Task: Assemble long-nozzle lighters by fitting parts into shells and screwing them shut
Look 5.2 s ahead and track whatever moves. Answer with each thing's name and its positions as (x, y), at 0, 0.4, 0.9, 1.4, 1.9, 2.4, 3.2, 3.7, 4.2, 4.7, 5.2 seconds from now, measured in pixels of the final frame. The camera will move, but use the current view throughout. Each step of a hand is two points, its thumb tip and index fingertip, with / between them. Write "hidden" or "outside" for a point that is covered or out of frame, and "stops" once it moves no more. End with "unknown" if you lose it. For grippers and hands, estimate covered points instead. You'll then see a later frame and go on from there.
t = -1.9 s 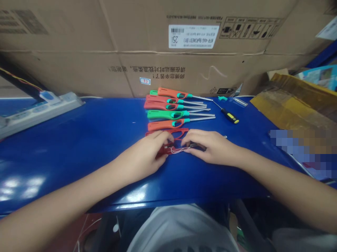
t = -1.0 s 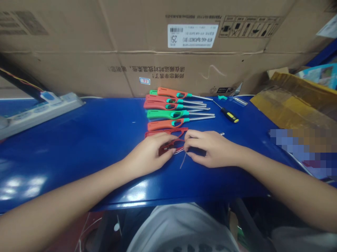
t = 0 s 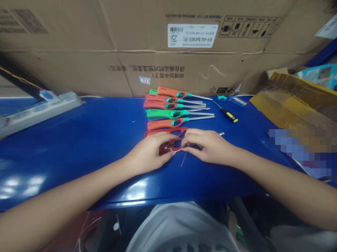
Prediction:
open red lighter shell with metal nozzle and wires: (177, 147) (177, 147) (178, 146) (178, 146) (180, 148) (179, 148) (179, 148) (180, 146) (183, 147) (186, 149) (185, 149)
right hand: (185, 149)/(183, 149) (186, 148)/(184, 149) (187, 147)/(184, 149) (186, 145)/(183, 147) (187, 147)/(186, 150) (188, 147)/(187, 149) (186, 148)/(189, 150) (189, 146)/(185, 146) (202, 122)/(193, 119) (228, 103)/(221, 100) (227, 95)/(217, 96)

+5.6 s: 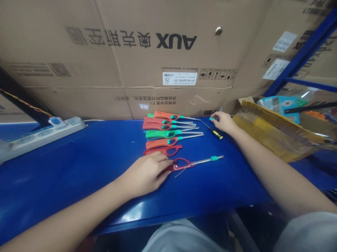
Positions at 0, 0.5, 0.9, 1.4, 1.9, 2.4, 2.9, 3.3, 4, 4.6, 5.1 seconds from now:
small teal plastic trigger: (212, 119) (187, 141) (188, 150) (187, 152) (187, 150) (180, 160) (178, 161) (176, 162) (177, 162) (175, 165) (173, 164)
left hand: (169, 170)/(175, 166) (171, 168)/(173, 166) (170, 168)/(177, 162) (172, 168)/(177, 161) (171, 169)/(177, 162) (171, 169)/(175, 163) (171, 169)/(174, 162) (170, 169)/(173, 164) (170, 169)/(175, 160) (175, 165)/(173, 164) (172, 163)/(174, 160)
right hand: (211, 120)/(209, 120) (186, 146)/(185, 141) (185, 146)/(189, 146) (187, 153)/(187, 151) (193, 152)/(193, 154) (187, 160)/(187, 164) (186, 161)/(188, 166) (185, 162)/(188, 167) (185, 164)/(187, 167) (183, 167)/(180, 165) (182, 169)/(177, 168)

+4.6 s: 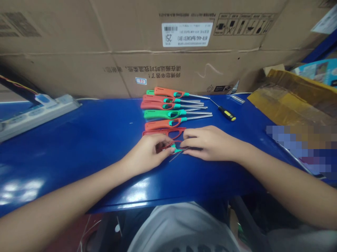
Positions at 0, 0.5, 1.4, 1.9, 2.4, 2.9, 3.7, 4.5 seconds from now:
open red lighter shell with metal nozzle and wires: (176, 149) (176, 150) (179, 150) (179, 151) (184, 148) (181, 146) stops
small clear gas tank: (237, 99) (237, 99) (234, 95) (233, 94) (208, 103) (174, 145) (175, 138) (173, 140)
left hand: (176, 150)/(174, 148) (173, 147)/(176, 144) (172, 148)/(178, 142) (164, 163)/(179, 148) (171, 155)/(182, 142) (181, 155)/(183, 153) (181, 145)/(175, 144) (176, 144)/(173, 144)
right hand: (185, 152)/(182, 149) (184, 153)/(178, 153) (216, 104)/(209, 104) (230, 101)/(230, 96) (209, 100)/(212, 98) (174, 150)/(173, 145) (183, 148)/(182, 148) (182, 140)/(183, 141)

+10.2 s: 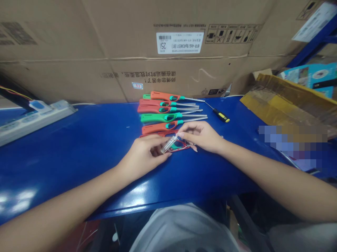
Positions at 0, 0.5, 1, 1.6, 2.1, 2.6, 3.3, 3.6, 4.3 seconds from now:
small clear gas tank: (168, 144) (169, 145) (169, 143) (170, 142) (166, 141) (160, 151) (163, 152) stops
left hand: (169, 153)/(174, 141) (170, 153)/(174, 145) (170, 151)/(173, 143) (170, 148)/(175, 144) (167, 146)/(170, 141) (157, 157)/(160, 153) (159, 156)/(161, 155) (156, 158)/(161, 155) (158, 154)/(163, 156)
right hand: (177, 135)/(179, 136) (177, 136)/(179, 137) (177, 136)/(179, 138) (176, 137)/(181, 140) (176, 137)/(178, 139) (178, 135)/(180, 137) (177, 140)/(176, 142) (177, 140)/(177, 142) (179, 152)/(171, 148)

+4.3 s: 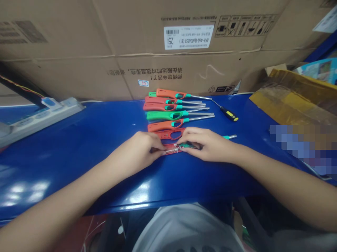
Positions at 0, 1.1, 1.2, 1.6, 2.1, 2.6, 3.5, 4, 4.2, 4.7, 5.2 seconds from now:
red lighter cover shell: (167, 134) (167, 134) (167, 134) (167, 134) (167, 134) (167, 134) (172, 132) (175, 128) (177, 130) (180, 140) (179, 146)
left hand: (164, 152)/(169, 154) (172, 150)/(175, 150) (172, 150)/(173, 150) (171, 148)/(173, 147) (175, 157)/(187, 151) (176, 159)/(188, 150) (176, 155)/(187, 149) (169, 139)/(177, 127) (169, 138)/(176, 129) (173, 149)/(178, 139) (170, 154)/(175, 145)
right hand: (185, 150)/(177, 146) (186, 139)/(182, 139) (188, 138)/(184, 137) (188, 141)/(188, 142) (193, 148)/(191, 147) (195, 145)/(190, 148) (192, 134)/(184, 137) (191, 127)/(193, 125) (190, 128)/(189, 124) (192, 145)/(185, 134) (190, 151)/(184, 142)

